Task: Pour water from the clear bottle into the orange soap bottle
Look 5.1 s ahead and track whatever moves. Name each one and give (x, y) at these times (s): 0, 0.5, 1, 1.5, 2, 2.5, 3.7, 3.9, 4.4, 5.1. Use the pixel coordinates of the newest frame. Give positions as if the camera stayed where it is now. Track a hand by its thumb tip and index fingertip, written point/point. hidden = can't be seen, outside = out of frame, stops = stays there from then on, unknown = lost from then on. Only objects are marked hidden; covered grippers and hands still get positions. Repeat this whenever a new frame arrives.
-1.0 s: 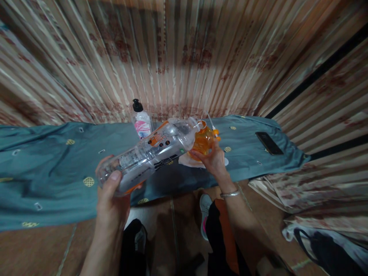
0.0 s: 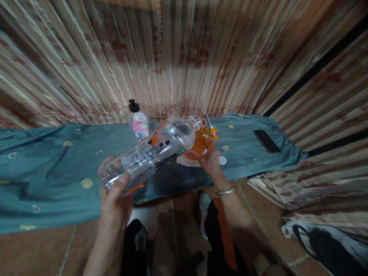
left hand: (130, 172)/(117, 159) (132, 170)/(118, 159) (132, 171)/(125, 165) (130, 171)/(122, 163) (132, 170)/(125, 163) (134, 171)/(125, 161) (136, 170)/(123, 162) (136, 170)/(122, 161) (135, 170)/(117, 160) (133, 171)/(118, 161)

